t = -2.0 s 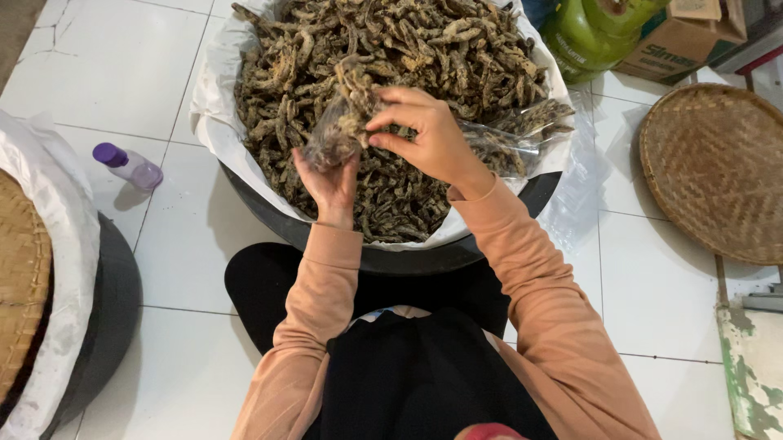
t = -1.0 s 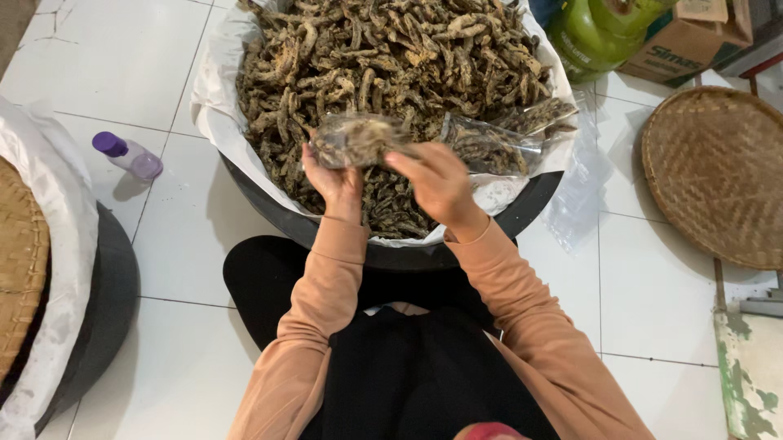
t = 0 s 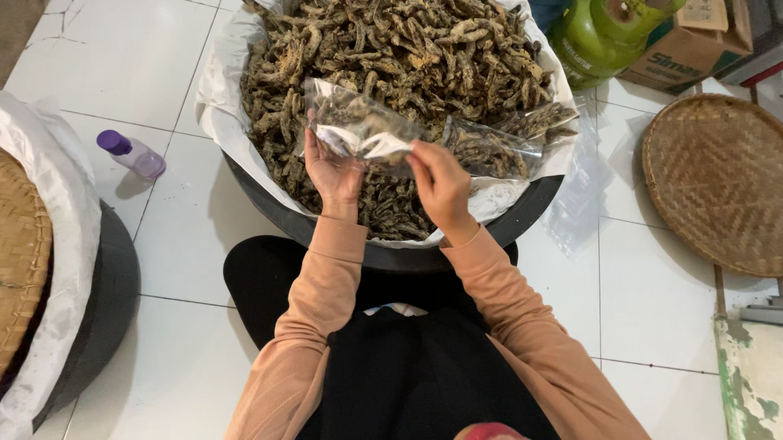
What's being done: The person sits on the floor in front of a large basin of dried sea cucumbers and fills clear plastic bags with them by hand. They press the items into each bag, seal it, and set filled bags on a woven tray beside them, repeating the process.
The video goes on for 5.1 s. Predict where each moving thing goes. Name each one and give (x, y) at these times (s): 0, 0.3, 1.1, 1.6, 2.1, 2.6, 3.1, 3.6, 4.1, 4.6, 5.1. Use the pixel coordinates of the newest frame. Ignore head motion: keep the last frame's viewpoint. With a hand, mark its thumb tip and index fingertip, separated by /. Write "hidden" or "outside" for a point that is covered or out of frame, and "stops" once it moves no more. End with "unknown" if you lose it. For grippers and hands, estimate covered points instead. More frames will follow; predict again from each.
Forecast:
round woven tray: (724, 183) (724, 183) (724, 183) (745, 192) (697, 208) (610, 309) (641, 367) stops
filled clear plastic bag: (361, 127) (381, 130) (425, 141) (394, 166) (386, 168) (398, 161) (508, 165) (574, 333) (593, 350) (594, 366) (595, 383)
filled clear plastic bag: (492, 149) (492, 149) (492, 149) (492, 149) (492, 149) (492, 149) (492, 149) (492, 149) (492, 149) (536, 143) (675, 356)
filled clear plastic bag: (542, 122) (542, 122) (542, 122) (542, 122) (542, 122) (542, 122) (542, 122) (542, 122) (544, 130) (563, 115) (644, 307)
left hand: (307, 133)/(313, 108) (332, 126)/(353, 111) (378, 145)/(389, 145) (355, 181)/(363, 172) (349, 185)/(356, 178) (356, 174)/(365, 164) (463, 197)/(465, 188) (566, 350)/(569, 339) (492, 170)/(500, 174) (506, 96)/(519, 97) (631, 278)/(646, 280)
right hand: (411, 156)/(415, 145) (411, 164)/(413, 157) (616, 211)/(637, 200) (619, 246)/(659, 222) (605, 237)/(611, 228) (505, 347)/(513, 341) (551, 333)/(567, 326) (583, 365)/(584, 366) (554, 307)/(561, 309) (559, 129)/(562, 121) (694, 375)/(694, 372)

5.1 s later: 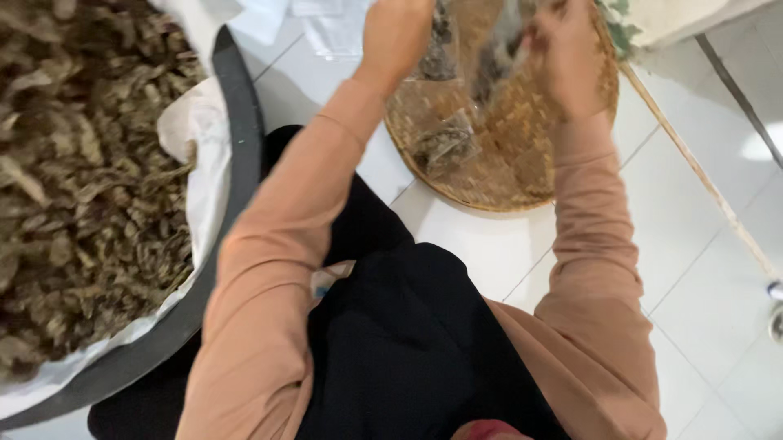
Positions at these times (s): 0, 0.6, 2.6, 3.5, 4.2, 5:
filled clear plastic bag: (499, 59) (444, 161) (448, 144) hidden hidden hidden
filled clear plastic bag: (437, 46) (422, 121) (422, 111) hidden hidden hidden
left hand: (421, 9)/outside (400, 118)/(394, 117) outside (37, 288)/outside outside outside
right hand: (535, 42)/(534, 39) (437, 209)/(439, 201) (359, 114)/(361, 102) (289, 30)/(291, 19) (129, 55)/(122, 42) outside

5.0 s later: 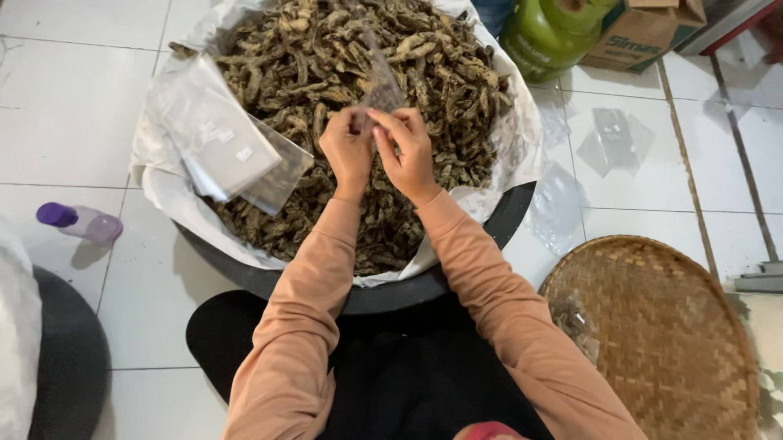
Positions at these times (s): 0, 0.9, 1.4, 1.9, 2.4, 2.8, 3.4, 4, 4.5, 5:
clear plastic bag: (382, 88) (313, 66) (370, 90) (352, 131) (390, 131) (393, 128) (396, 123) (378, 117) (377, 126) (383, 121)
handful of dried sea cucumbers: hidden hidden hidden hidden hidden (488, 85) (477, 79) (380, 126) (376, 137) (379, 135)
handful of dried sea cucumbers: hidden hidden hidden hidden hidden hidden hidden hidden (467, 80) (441, 62)
left hand: (368, 112)/(365, 107) (372, 104)/(364, 117) (381, 122)/(329, 83) (286, 109)/(274, 106) (326, 141)/(368, 126) (329, 142)/(372, 133) (334, 144)/(374, 127) (321, 148)/(353, 131) (324, 155)/(357, 137) (327, 151)/(361, 136)
right hand: (376, 129)/(373, 113) (377, 123)/(370, 91) (371, 127)/(374, 77) (423, 143)/(410, 124) (456, 112)/(490, 44) (471, 92)/(491, 54) (470, 78)/(475, 48) (455, 51)/(453, 34) (458, 94)/(464, 64) (474, 83)/(469, 61)

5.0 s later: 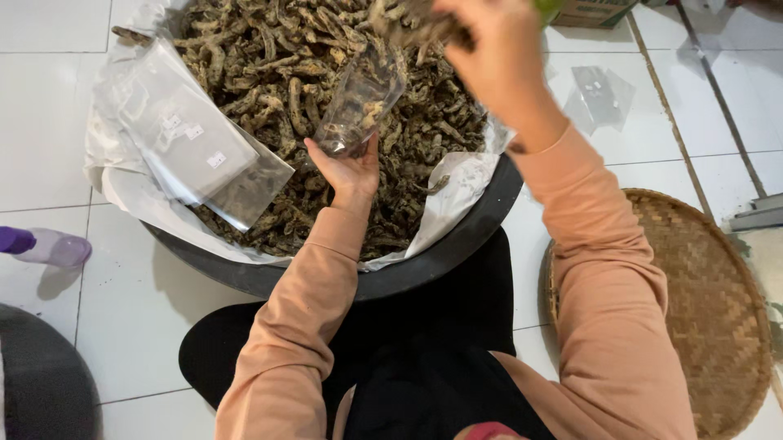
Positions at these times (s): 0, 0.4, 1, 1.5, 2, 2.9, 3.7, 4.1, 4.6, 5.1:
clear plastic bag: (360, 104) (361, 101) (356, 112) (346, 113) (341, 118) (339, 109) (341, 112) (345, 110) (369, 114) (483, 141)
handful of dried sea cucumbers: (416, 22) (380, 66) (388, 59) hidden hidden hidden hidden hidden hidden hidden
left hand: (304, 142)/(339, 123) (311, 133)/(343, 109) (309, 127)/(343, 105) (293, 130)/(333, 102) (277, 113)/(311, 89) (288, 115)/(312, 96) (291, 118)/(313, 97) (302, 115)/(326, 93) (333, 110)/(359, 99) (481, 162)/(495, 165)
right hand: (454, 42)/(446, 16) (401, 82)/(378, 55) (379, 83)/(374, 49) (385, 93)/(361, 86) (400, 153)/(402, 152) (396, 106)/(387, 99) (419, 123)/(415, 116) (408, 125)/(408, 119) (406, 136)/(398, 122) (496, 218)/(499, 183)

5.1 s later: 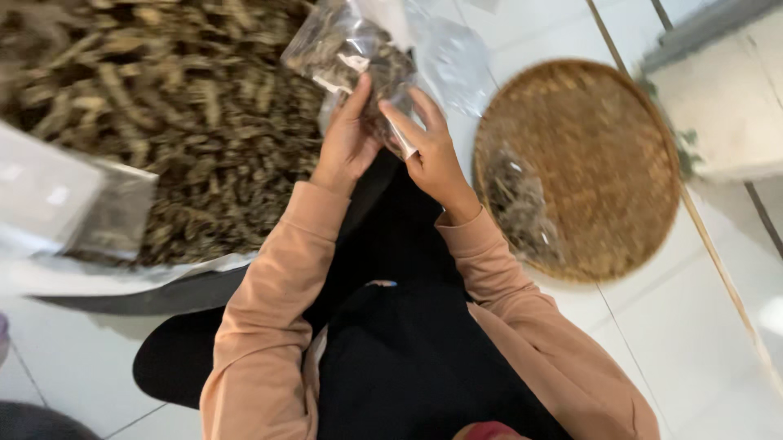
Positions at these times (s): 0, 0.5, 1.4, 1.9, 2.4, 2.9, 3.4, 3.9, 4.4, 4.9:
clear plastic bag: (352, 61) (519, 201) (503, 219) (503, 219) (503, 219) (503, 219) hidden hidden hidden hidden
clear plastic bag: (120, 214) (120, 214) (98, 185) (204, 132) (299, 128) (143, 145) (187, 140) (203, 109) (198, 114) (179, 95)
handful of dried sea cucumbers: hidden hidden hidden hidden hidden hidden hidden (254, 16) (234, 58) (183, 52)
left hand: (365, 83)/(382, 81) (263, 140)/(218, 91) (85, 161)/(84, 175) (253, 135)/(213, 143) (342, 199)/(279, 155) (82, 173)/(61, 180) (137, 172)/(159, 146) (160, 145)/(186, 121) (147, 158)/(185, 125) (144, 162)/(172, 119)
right hand: (399, 140)/(387, 104) (541, 198)/(562, 189) (327, 134)/(319, 123) (286, 147)/(262, 106) (281, 126)/(276, 63) (225, 92)/(189, 58) (247, 4)/outside (281, 16)/outside (251, 61)/(226, 53) (221, 12)/outside

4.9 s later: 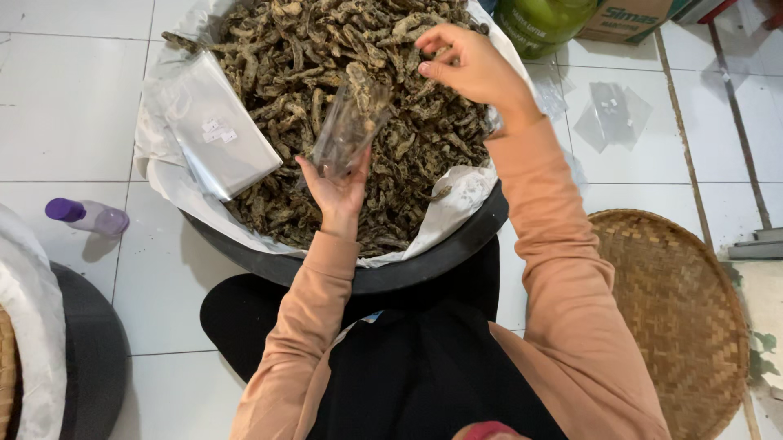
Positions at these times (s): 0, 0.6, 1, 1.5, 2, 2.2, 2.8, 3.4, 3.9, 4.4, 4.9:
clear plastic bag: (350, 126) (352, 137) (344, 140) (352, 135) (353, 130) (360, 131) (344, 153) (332, 144) (332, 141) (314, 145) (308, 156)
handful of dried sea cucumbers: (363, 98) (348, 154) (336, 159) (342, 157) (345, 155) hidden hidden hidden hidden hidden hidden
handful of dried sea cucumbers: hidden hidden (423, 58) (413, 76) (409, 88) (385, 96) hidden hidden hidden hidden hidden
left hand: (296, 159)/(327, 137) (302, 164)/(338, 147) (293, 165)/(322, 144) (298, 163)/(335, 140) (292, 166)/(331, 138) (300, 162)/(338, 135) (293, 155)/(321, 139) (289, 146)/(309, 125) (303, 142)/(321, 124) (270, 159)/(295, 132) (259, 172)/(279, 148)
right hand: (414, 87)/(412, 50) (409, 88)/(407, 40) (417, 65)/(416, 49) (397, 87)/(395, 68) (392, 98)/(394, 83) (380, 106)/(389, 89) (385, 168)/(368, 164) (373, 190)/(367, 185) (378, 168)/(369, 155) (365, 151)/(349, 137) (361, 167)/(357, 162)

